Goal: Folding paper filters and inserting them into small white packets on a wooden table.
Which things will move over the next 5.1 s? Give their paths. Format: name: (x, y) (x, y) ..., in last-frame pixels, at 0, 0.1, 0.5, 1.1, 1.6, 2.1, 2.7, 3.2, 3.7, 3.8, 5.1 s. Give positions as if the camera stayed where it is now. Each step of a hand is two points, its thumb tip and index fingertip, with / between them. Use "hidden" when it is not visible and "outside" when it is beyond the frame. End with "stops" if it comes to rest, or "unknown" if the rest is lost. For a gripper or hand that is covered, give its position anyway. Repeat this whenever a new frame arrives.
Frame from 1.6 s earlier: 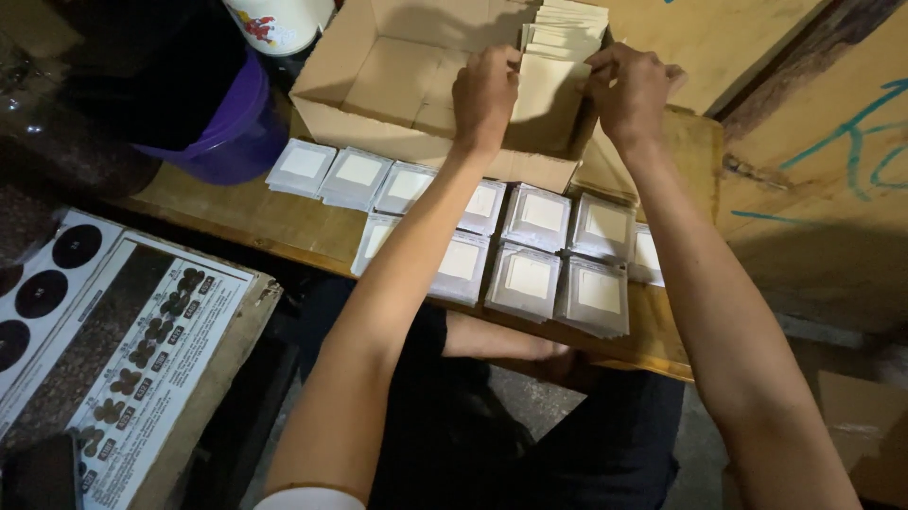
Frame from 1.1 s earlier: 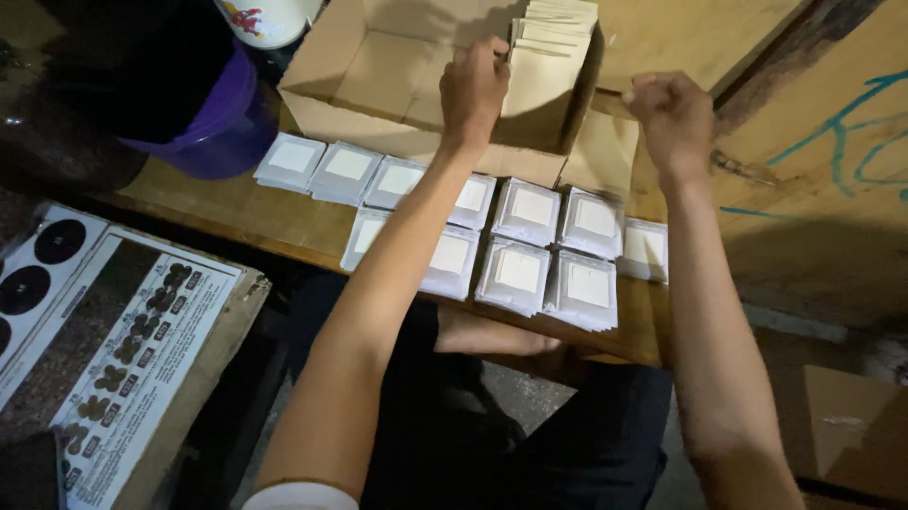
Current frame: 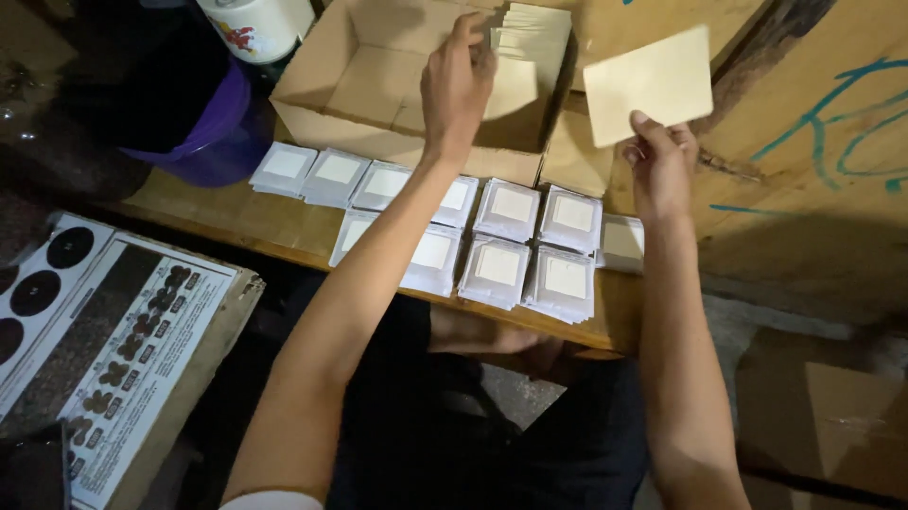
tan paper envelope: (648, 86) (635, 91) (542, 147) (496, 172) (491, 175) (494, 164) (504, 162) (519, 152) (527, 153) (529, 151) (528, 141)
left hand: (485, 54)/(483, 18) (523, 60)/(503, 30) (515, 160)/(503, 161) (457, 170)/(459, 178) (454, 181)/(451, 191) (451, 161)/(447, 170) (490, 175)/(470, 163) (480, 156)/(477, 169) (484, 164)/(481, 163) (486, 164)/(482, 161) (476, 172)/(465, 151)
right hand: (635, 116)/(652, 119) (618, 119)/(653, 151) (568, 130)/(569, 135) (539, 158)/(552, 116) (533, 165)/(555, 147) (531, 168)/(540, 154) (534, 155)/(540, 143) (556, 149)/(565, 157) (571, 146)/(571, 155) (574, 144)/(574, 153) (577, 139)/(568, 144)

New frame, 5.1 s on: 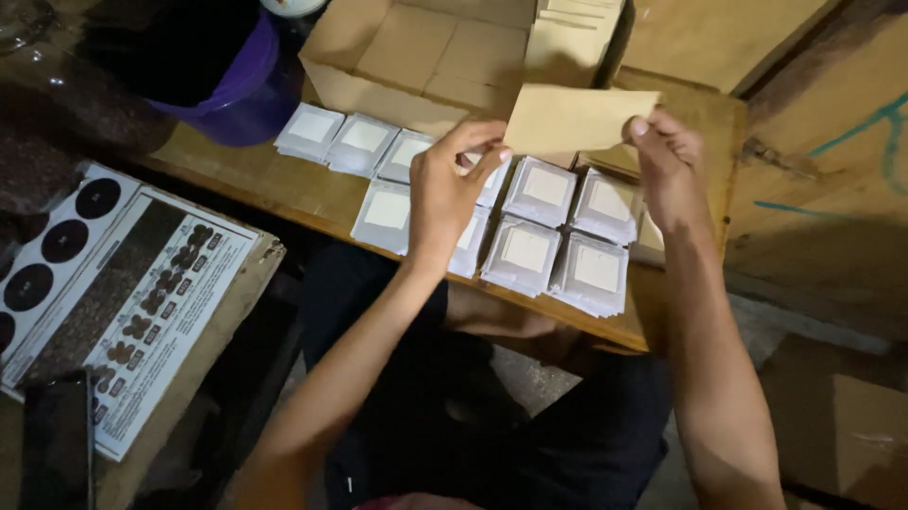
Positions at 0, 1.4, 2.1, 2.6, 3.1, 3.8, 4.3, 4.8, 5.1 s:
tan paper envelope: (579, 122) (492, 133) (486, 146) (484, 149) (523, 164) (547, 182) (557, 185) (588, 198) (631, 159)
white filter packet: hidden (642, 229) (659, 233) (680, 229) (643, 220) (623, 226) hidden hidden hidden
left hand: (518, 152)/(508, 128) (499, 132)/(424, 93) (494, 151)/(435, 126) (484, 154)/(430, 134) (515, 162)/(482, 143) (555, 170)/(496, 148) (558, 171)/(499, 154) (542, 167)/(570, 170) (585, 184)/(567, 144)
right hand: (632, 123)/(621, 127) (653, 115)/(643, 113) (634, 251)/(704, 229) (678, 241)/(690, 235) (629, 225)/(659, 217) (609, 217)/(617, 193) (591, 229)/(591, 215) (578, 214)/(607, 182) (630, 168)/(651, 148)

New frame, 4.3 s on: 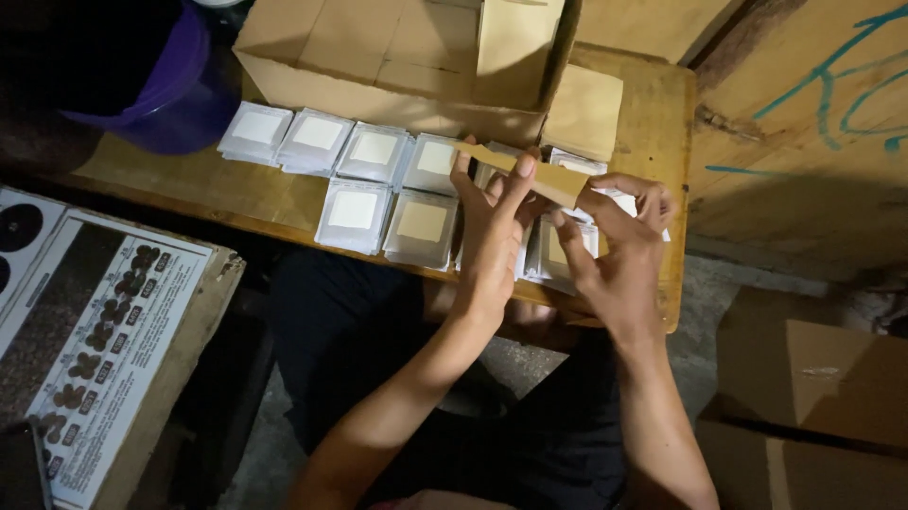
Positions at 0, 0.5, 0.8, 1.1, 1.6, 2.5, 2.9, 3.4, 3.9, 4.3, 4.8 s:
tan paper envelope: (525, 170) (557, 181) (595, 138) (603, 124) (594, 131) (509, 41) (507, 55) (508, 49) (510, 54) (518, 51) (518, 51)
left hand: (528, 157)/(462, 142) (510, 154)/(536, 153) (556, 169)/(533, 127) (547, 185)/(538, 155) (527, 188)/(522, 161) (475, 21)/(478, 15) (469, 41)/(472, 38) (473, 55)/(486, 20) (467, 51)/(473, 31) (472, 51)/(471, 50) (469, 51)/(465, 58)
right hand: (563, 212)/(563, 198) (549, 198)/(575, 164) (597, 148)/(616, 126) (612, 126)/(628, 88) (617, 108)/(631, 121) (541, 24)/(561, 13) (552, 36)/(545, 22) (556, 43)/(551, 27) (617, 22)/(606, 9) (633, 103)/(649, 129) (597, 122)/(615, 143)

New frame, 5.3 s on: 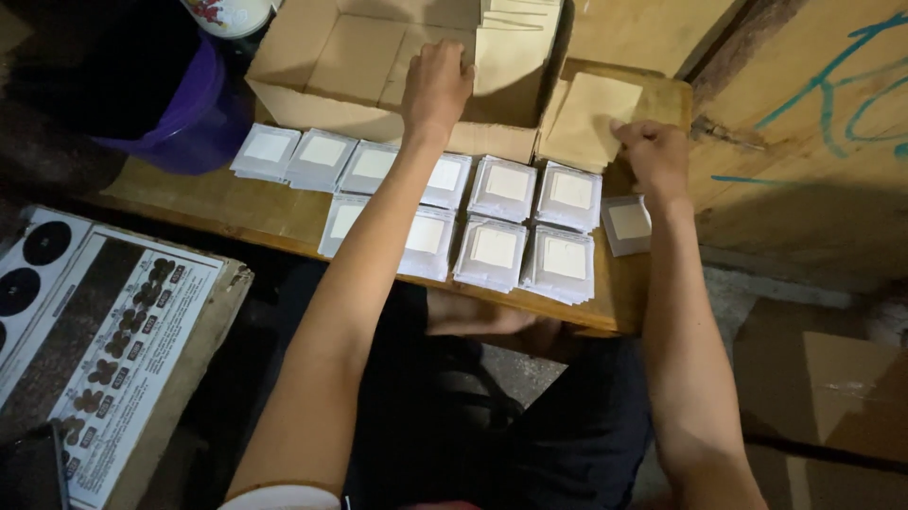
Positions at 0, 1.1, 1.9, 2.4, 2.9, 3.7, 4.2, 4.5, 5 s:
tan paper envelope: (592, 122) (571, 116) (520, 131) (521, 133) (519, 134) (528, 123) (529, 124) (535, 121) (536, 126)
left hand: (466, 69)/(454, 82) (531, 149)/(516, 161) (483, 136)/(477, 134) (483, 139)/(479, 137) (477, 139)/(474, 139) (489, 122)/(481, 120) (494, 106)/(493, 100) (502, 115)/(495, 104) (501, 120)/(492, 110)
right hand: (612, 120)/(633, 151) (608, 96)/(607, 97) (559, 127)/(588, 96) (556, 128)/(584, 107) (554, 131)/(581, 108) (561, 115)/(563, 123) (577, 113)/(568, 118) (585, 104)/(579, 115) (583, 105)/(576, 118)

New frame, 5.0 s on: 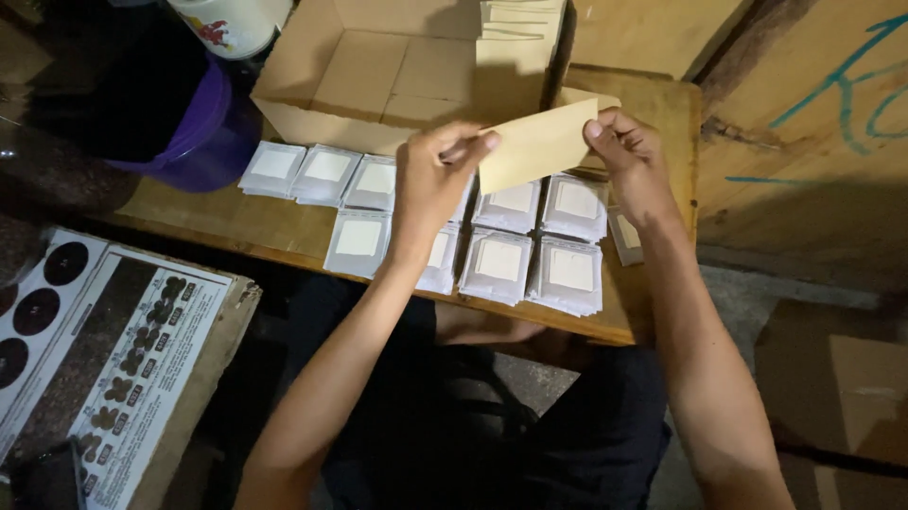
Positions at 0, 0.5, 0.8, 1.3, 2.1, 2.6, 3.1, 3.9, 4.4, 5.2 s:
tan paper envelope: (538, 144) (544, 133) (536, 120) (489, 125) (471, 153) (497, 175) (501, 183) (492, 174) (492, 171) (502, 169)
white filter packet: (627, 235) (627, 235) (627, 235) (627, 235) (627, 235) (627, 235) (627, 235) (627, 235) (644, 235) (632, 199)
left hand: (501, 141)/(492, 130) (497, 162)/(493, 149) (475, 148)/(466, 110) (497, 134)/(429, 81) (482, 134)/(402, 122) (513, 159)/(443, 136) (525, 181)/(450, 148) (526, 165)/(441, 134) (510, 169)/(447, 134) (516, 149)/(450, 139)
right hand: (585, 122)/(579, 135) (600, 117)/(590, 126) (594, 123)/(584, 122) (528, 185)/(525, 161) (610, 164)/(607, 151) (619, 233)/(627, 221) (543, 236)/(545, 219) (581, 219)/(590, 187) (642, 249)/(697, 225) (621, 208)/(671, 189)

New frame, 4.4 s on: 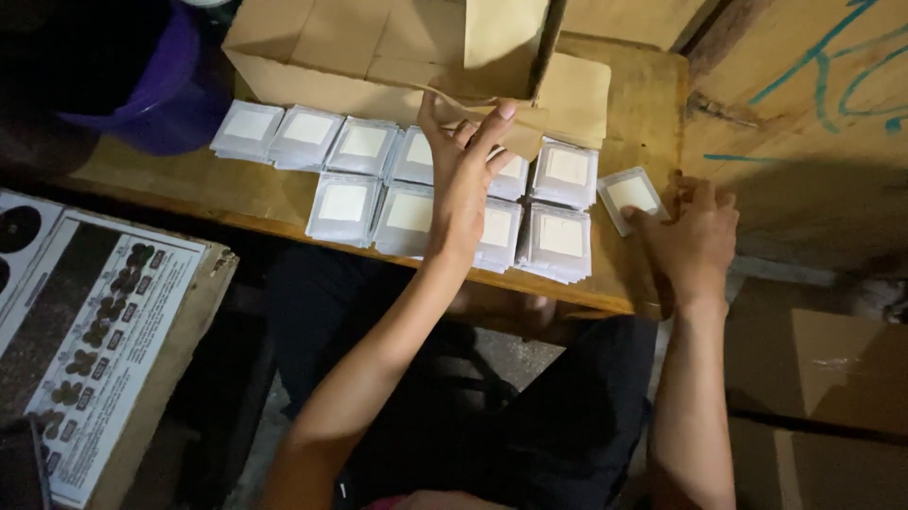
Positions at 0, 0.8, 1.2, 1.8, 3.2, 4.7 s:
tan paper envelope: (485, 122) (495, 121) (490, 122) (500, 121) (496, 122) outside
white filter packet: (631, 200) (627, 152) (594, 156) (586, 157) hidden hidden
left hand: (507, 114)/(437, 85) (514, 93)/(439, 92) (509, 102)/(448, 99) (530, 107)/(446, 94) (509, 96)/(445, 97) outside
right hand: (629, 214)/(683, 190) (615, 164)/(665, 144) (579, 163)/(605, 154) (566, 158)/(578, 146) (542, 177)/(561, 108) outside

